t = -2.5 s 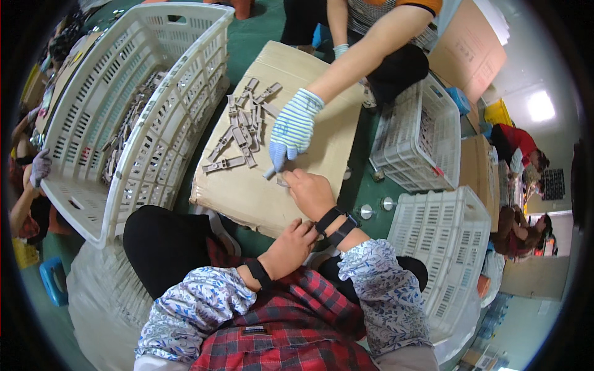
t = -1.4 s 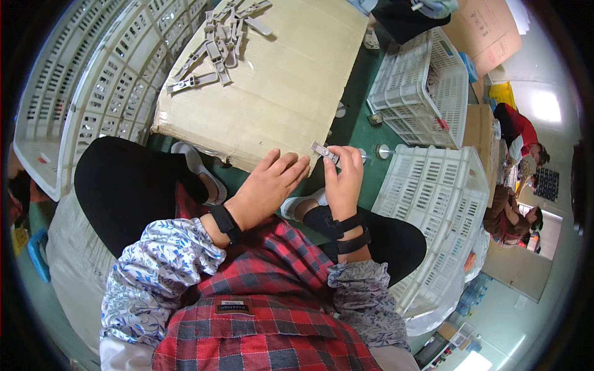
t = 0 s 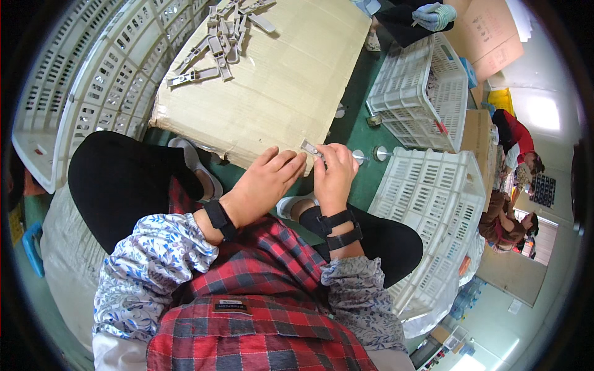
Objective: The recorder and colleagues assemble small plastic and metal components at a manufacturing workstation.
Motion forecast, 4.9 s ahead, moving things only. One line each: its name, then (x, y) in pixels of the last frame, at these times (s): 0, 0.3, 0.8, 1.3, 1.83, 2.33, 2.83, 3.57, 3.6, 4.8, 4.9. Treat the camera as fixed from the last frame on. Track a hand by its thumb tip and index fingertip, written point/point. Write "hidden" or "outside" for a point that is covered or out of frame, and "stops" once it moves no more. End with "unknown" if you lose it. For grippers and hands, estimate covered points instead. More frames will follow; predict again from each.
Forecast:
grey metal toggle latch: hidden hidden hidden hidden (248, 45) (314, 115) (340, 136) (322, 137) stops
right hand: (317, 159)/(319, 147) (326, 154)/(331, 143) (317, 158)/(319, 148) (320, 154)/(327, 136) (254, 47)/(245, 39) (316, 109)/(315, 106) (334, 140)/(342, 129) (322, 142)/(325, 133) (321, 143)/(325, 134) (326, 131)/(330, 119) (310, 107)/(313, 94)

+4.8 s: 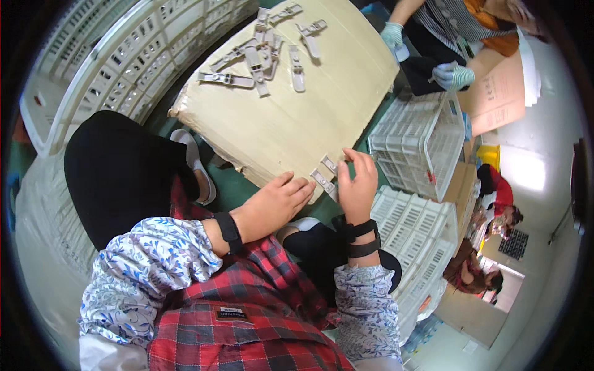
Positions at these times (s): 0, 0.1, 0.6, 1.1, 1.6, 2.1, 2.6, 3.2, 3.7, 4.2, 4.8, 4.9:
grey metal toggle latch: (296, 69) (296, 69) (322, 93) (351, 149) (345, 153) (343, 153) (345, 154) hidden hidden (341, 154) stops
grey metal toggle latch: (257, 72) (257, 72) (257, 72) (257, 72) (257, 72) (257, 72) (257, 72) (270, 68) (343, 116) (354, 137) stops
right hand: (339, 164)/(346, 153) (332, 139)/(338, 127) (326, 105)/(329, 96) (353, 158)/(356, 148) (348, 161)/(351, 152) (347, 161)/(350, 153) (349, 162)/(351, 155) (275, 95)/(270, 85) (338, 129)/(346, 111) (353, 143)/(356, 137) stops

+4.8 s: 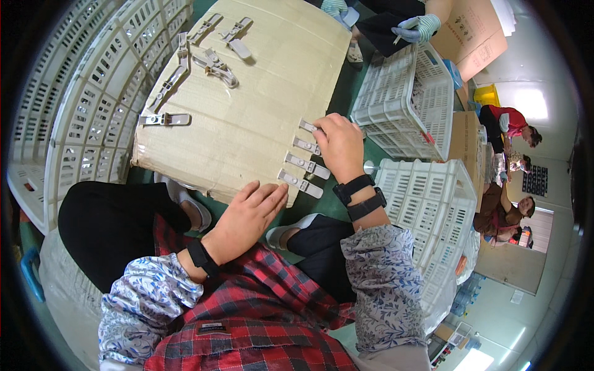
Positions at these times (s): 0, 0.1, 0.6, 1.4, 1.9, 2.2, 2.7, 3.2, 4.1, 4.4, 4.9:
grey metal toggle latch: (221, 67) (221, 67) (221, 67) (221, 67) (224, 121) (232, 146) (213, 149) (344, 112) (321, 117) stops
right hand: (316, 132)/(318, 127) (316, 132)/(318, 126) (317, 132)/(320, 128) (250, 93)/(244, 78) (229, 153)/(227, 145) (241, 145)/(237, 139) (222, 143)/(225, 145) (346, 117)/(347, 114) (325, 122)/(325, 114) stops

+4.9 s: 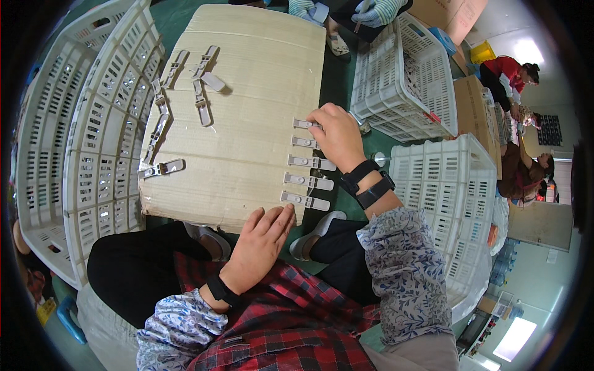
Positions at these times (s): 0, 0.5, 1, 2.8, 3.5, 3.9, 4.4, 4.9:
grey metal toggle latch: (202, 103) (202, 103) (202, 107) (312, 109) (322, 107) (317, 107) (309, 109) (316, 118)
left hand: (278, 243)/(291, 216) (282, 237)/(291, 211) (291, 235)/(299, 215) unknown
right hand: (313, 129)/(313, 122) (315, 128)/(315, 117) (210, 119)/(213, 110) (316, 112)/(316, 105) (332, 111)/(330, 101) (324, 109)/(324, 104) (314, 106)/(312, 99) (304, 198)/(304, 186)

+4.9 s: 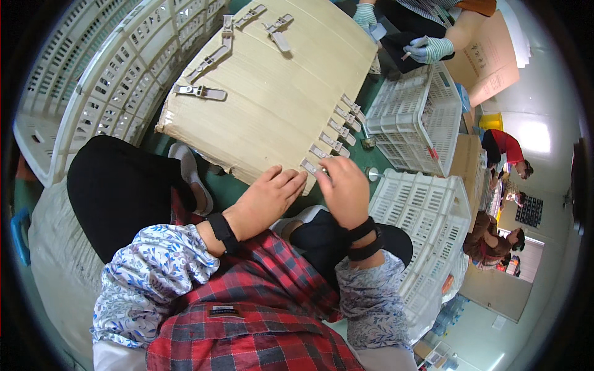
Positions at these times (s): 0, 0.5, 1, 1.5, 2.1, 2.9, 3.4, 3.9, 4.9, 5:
grey metal toggle latch: (316, 172) (322, 170) (318, 173) (319, 172) (334, 179) stops
left hand: (285, 202)/(304, 183) (283, 201)/(302, 182) (283, 201)/(302, 182) (282, 202)/(302, 182) (283, 195)/(291, 179) (291, 199)/(303, 180) (312, 182)/(317, 170) (313, 175)/(316, 167) (323, 179)/(321, 171) (323, 179)/(321, 171)
right hand: (321, 172)/(325, 162) (319, 176)/(324, 167) (317, 177)/(321, 175) (316, 178)/(319, 176) (325, 170)/(325, 159) (344, 167)/(357, 153) unknown

